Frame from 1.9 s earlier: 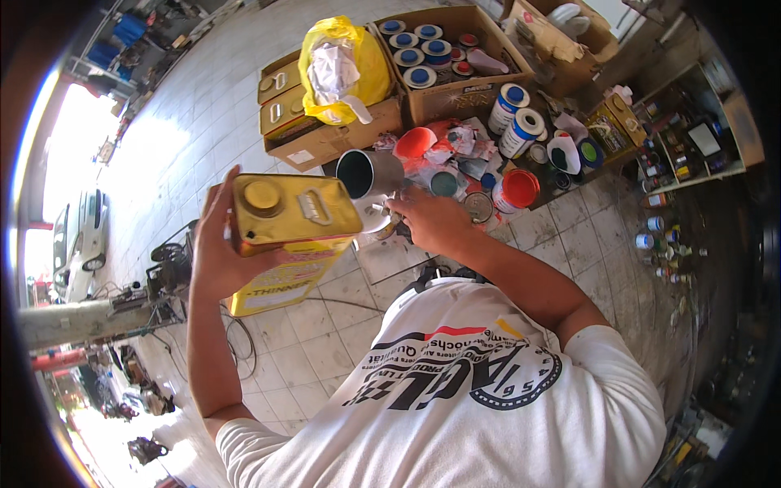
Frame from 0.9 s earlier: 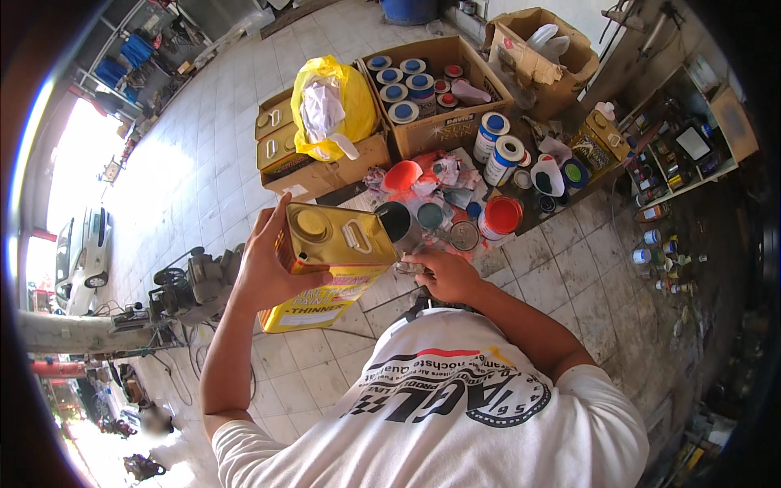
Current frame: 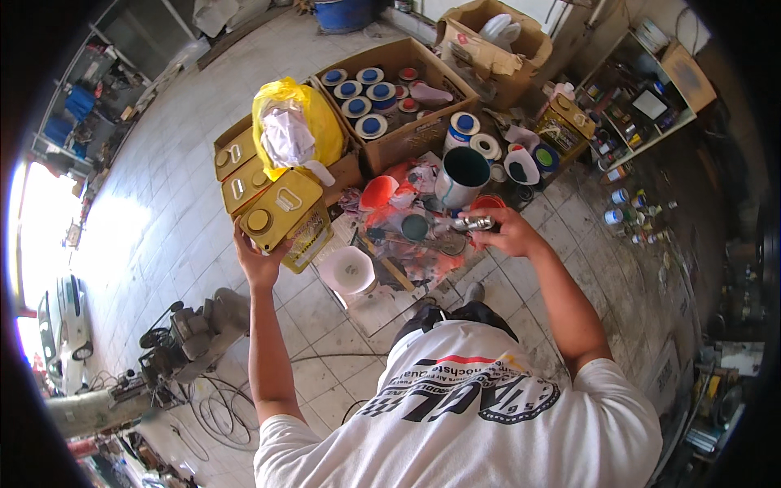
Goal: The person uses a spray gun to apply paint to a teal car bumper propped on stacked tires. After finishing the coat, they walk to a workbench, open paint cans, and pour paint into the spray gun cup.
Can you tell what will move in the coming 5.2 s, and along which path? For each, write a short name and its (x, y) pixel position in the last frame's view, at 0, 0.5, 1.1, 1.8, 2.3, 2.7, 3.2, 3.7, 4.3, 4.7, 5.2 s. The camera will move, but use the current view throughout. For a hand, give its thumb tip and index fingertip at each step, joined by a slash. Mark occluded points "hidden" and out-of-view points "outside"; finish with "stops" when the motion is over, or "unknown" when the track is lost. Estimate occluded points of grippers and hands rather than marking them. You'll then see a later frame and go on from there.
yellow thinner can: (287, 220) (298, 222) stops
metal spray gun with cup: (460, 195) (470, 212) (501, 211) (518, 242) (512, 234) (523, 234) (546, 242) (571, 193) (566, 158) (557, 154) (566, 160)
spray gun cup lid, teal inside: (415, 227) (415, 227) (415, 227) (466, 222) (520, 218) (527, 211) (547, 226) (575, 173) (568, 141) (557, 139) (568, 147)
left hand: (288, 241)/(244, 215) (293, 243)/(259, 211) (354, 242)/(331, 223) (446, 213)/(429, 192) (529, 238)/(523, 206) (544, 218)/(526, 189) (554, 243)/(553, 199) (463, 297)/(454, 287) (434, 341)/(428, 343) (470, 314)/(465, 316) (475, 318)/(469, 322)
right hand: (473, 239)/(460, 218) (487, 253)/(474, 231) (510, 257)/(499, 234) (528, 285)/(519, 263) (526, 272)/(515, 253) (527, 270)/(519, 249) (550, 275)/(547, 257) (570, 217)/(567, 203) (558, 182)/(558, 173) (557, 182)/(554, 171) (564, 187)/(560, 175)

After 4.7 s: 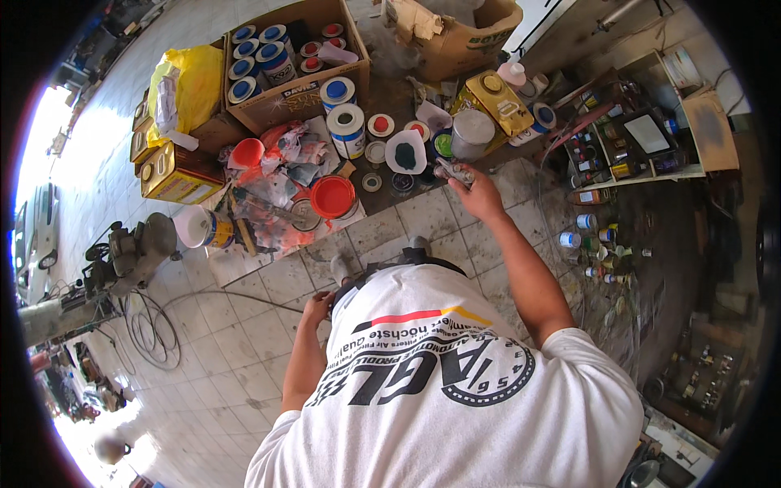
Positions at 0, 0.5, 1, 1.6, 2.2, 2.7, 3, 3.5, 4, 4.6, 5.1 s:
metal spray gun with cup: (466, 146) (474, 157) (477, 165) (473, 166) (472, 166) (472, 164) (471, 165) (469, 162) (472, 165) (462, 172) (448, 199)
spray gun cup lid, teal inside: (473, 128) (483, 141) (489, 149) (483, 152) (485, 152) (482, 152) (482, 150) (479, 148) (482, 151) (472, 159) (454, 184)
left hand: (331, 293)/(330, 294) (335, 300)/(332, 301) (332, 298)/(330, 299) (322, 303)/(321, 304) (328, 296)/(327, 298) (328, 296)/(326, 296) (327, 296)/(326, 298) (330, 296)/(328, 298) (331, 295)/(330, 296) (438, 213)/(435, 185) (454, 204)/(446, 161)
right hand: (450, 180)/(458, 165) (457, 189)/(460, 172) (458, 193)/(463, 178) (453, 194)/(459, 179) (453, 194)/(462, 181) (451, 193)/(460, 180) (452, 193)/(461, 182) (451, 191)/(460, 177) (452, 193)/(461, 179) (449, 203)/(452, 181) (443, 232)/(440, 210)

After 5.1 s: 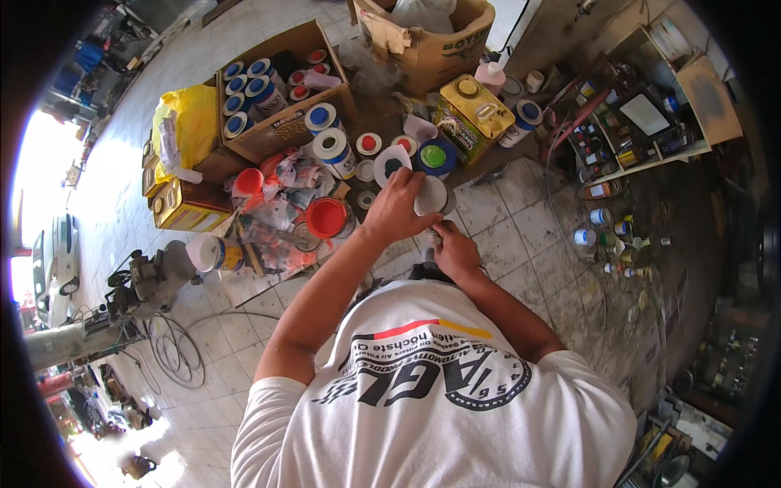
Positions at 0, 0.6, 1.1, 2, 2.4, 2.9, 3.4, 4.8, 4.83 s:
metal spray gun with cup: (437, 210) (441, 221) (430, 201) (444, 199) (444, 193) (421, 184) (439, 188) (445, 162) (445, 162)
spray gun cup lid, teal inside: (428, 195) (343, 199) (335, 202) (324, 226) (319, 232) (313, 235) (319, 230) (363, 223) (363, 224)
left hand: (434, 215)/(422, 173) (328, 210)/(344, 184) (318, 215)/(336, 186) (306, 242)/(322, 210) (298, 249)/(317, 219) (292, 252)/(310, 223) (299, 246)/(318, 217) (342, 224)/(362, 214) (342, 224)/(362, 214)
right hand: (435, 242)/(430, 222) (443, 250)/(437, 233) (434, 237)/(429, 220) (457, 226)/(464, 220) (459, 220)/(472, 215) (443, 201)/(457, 190) (452, 211)/(461, 204) (436, 195)/(444, 179) (435, 194)/(444, 178)

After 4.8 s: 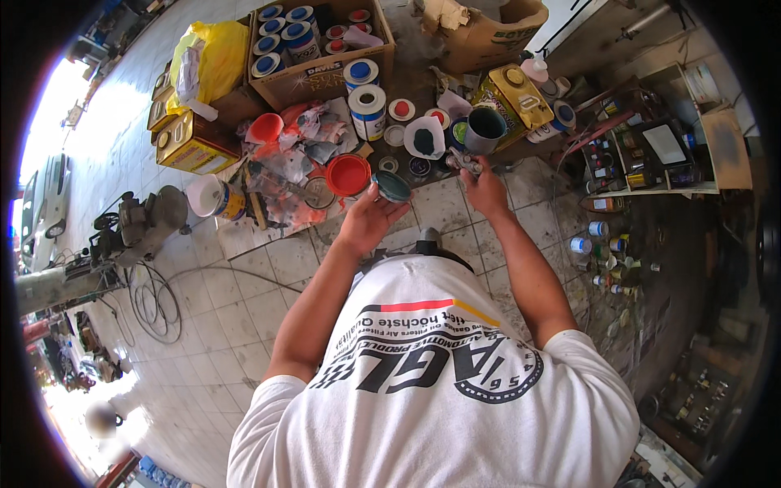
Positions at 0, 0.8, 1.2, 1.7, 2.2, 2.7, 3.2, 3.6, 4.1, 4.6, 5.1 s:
metal spray gun with cup: (478, 143) (476, 139) (476, 138) (469, 153) (477, 156) (312, 145) (243, 221) (241, 224) (239, 214) (232, 230) (233, 202)
spray gun cup lid, teal inside: (390, 187) (284, 177) (290, 171) stops
white rag with teal stains: (323, 138) (323, 138) (323, 138) (323, 138) (323, 138) (323, 138) (323, 138) (340, 133) (318, 127) (307, 116) (301, 99)
left hand: (370, 183)/(391, 177) (268, 181)/(285, 167) (276, 167)/(285, 171) (313, 190)/(299, 184) (442, 213)/(437, 198) (318, 177)/(325, 174) (241, 238)/(249, 240) (238, 244)/(245, 249) (236, 231)/(242, 238) (229, 246)/(234, 254) (226, 220)/(232, 227)
right hand: (464, 171)/(474, 158) (464, 171)/(475, 157) (463, 173)/(475, 159) (459, 186)/(469, 169) (459, 191)/(473, 170) (327, 221)/(311, 183) (301, 147)/(304, 139) (323, 112)/(332, 110) (312, 107)/(315, 98) (317, 106)/(317, 104) (297, 118)/(318, 84)

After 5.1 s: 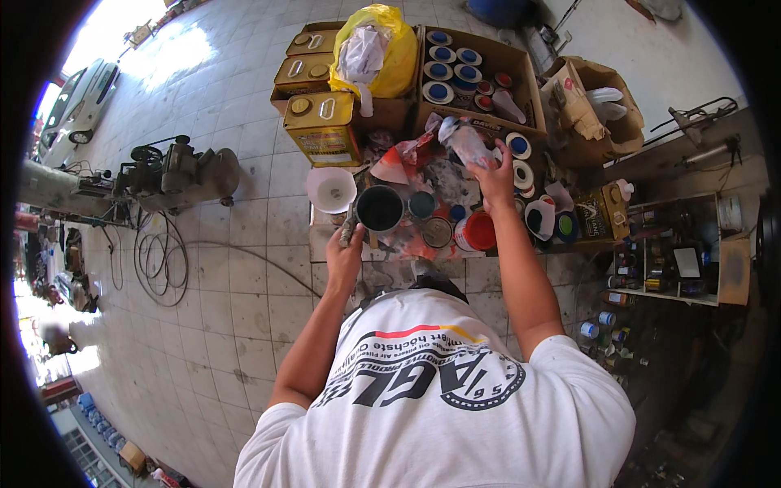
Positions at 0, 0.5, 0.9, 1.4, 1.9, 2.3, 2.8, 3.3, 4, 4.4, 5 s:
metal spray gun with cup: (372, 213) (363, 218) (363, 220) (383, 222) (371, 214) (372, 218) (383, 211) (390, 219) (421, 239) (419, 235) (399, 239)
white rag with teal stains: (467, 146) (428, 212) (412, 238) (429, 233) (406, 221) (412, 224) (434, 221) (422, 217) (446, 247) (439, 249) (425, 256)
left hand: (358, 229)/(359, 238) (368, 218)/(353, 228) (367, 225)/(355, 224) (385, 233)/(377, 235) (381, 225)/(358, 228) (384, 224)/(360, 230) (402, 231)/(366, 224) (411, 240)/(383, 223) (421, 254)/(393, 236) (414, 252)/(387, 234) (398, 260)/(374, 241)
right hand: (467, 165)/(490, 143) (411, 267)/(413, 235) (424, 259)/(404, 233) (432, 259)/(419, 234) (401, 268)/(412, 228) (421, 262)/(414, 234) (442, 228)/(451, 216) (451, 249)/(459, 242) (443, 276)/(441, 260) (428, 283)/(441, 238) (418, 267)/(424, 247)

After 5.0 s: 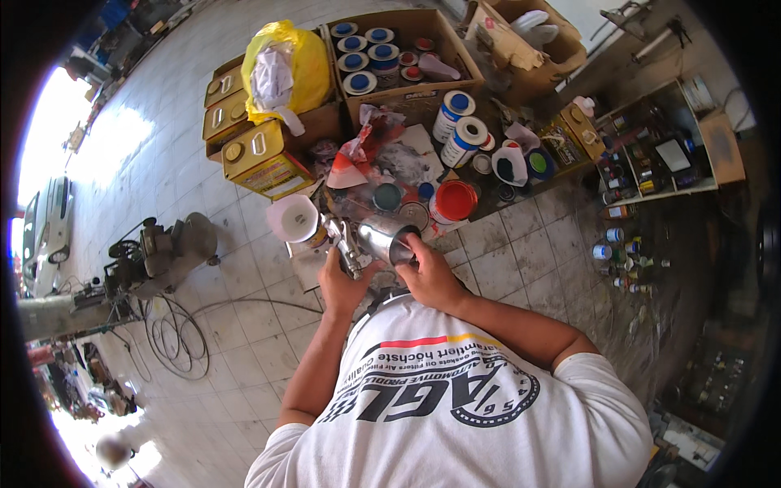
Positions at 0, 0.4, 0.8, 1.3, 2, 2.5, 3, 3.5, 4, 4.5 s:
metal spray gun with cup: (372, 242) (368, 269) (335, 280) (337, 289) (352, 267) (347, 263) (349, 257) (362, 233) (357, 224) (382, 242)
white rag with teal stains: (404, 248) (382, 269) (342, 275) (344, 285) (358, 264) (352, 260) (351, 254) (363, 230) (358, 218) (387, 237)
round metal paint can lid: (414, 216) (414, 216) (410, 217) (408, 242) (452, 198) hidden hidden hidden (516, 151) hidden
can of red paint: (453, 204) (453, 204) (453, 204) (453, 204) (453, 204) (453, 204) (453, 204) (445, 192) (522, 160) (483, 102)
left hand: (379, 262)/(349, 252) (365, 282)/(343, 286) (335, 294)/(323, 312) (335, 303)/(332, 314) (347, 282)/(340, 290) (342, 277)/(338, 283) (348, 265)/(344, 269) (364, 248)/(361, 248) (360, 242)/(359, 247) (382, 259)/(375, 265)
right hand: (399, 263)/(398, 241) (404, 285)/(400, 293) (410, 236)/(403, 216) (407, 258)/(409, 220) (449, 219)/(458, 185) (426, 200)/(433, 181) (427, 203)/(435, 193) (431, 214)/(429, 183) (515, 169)/(505, 138) (476, 106)/(479, 84)

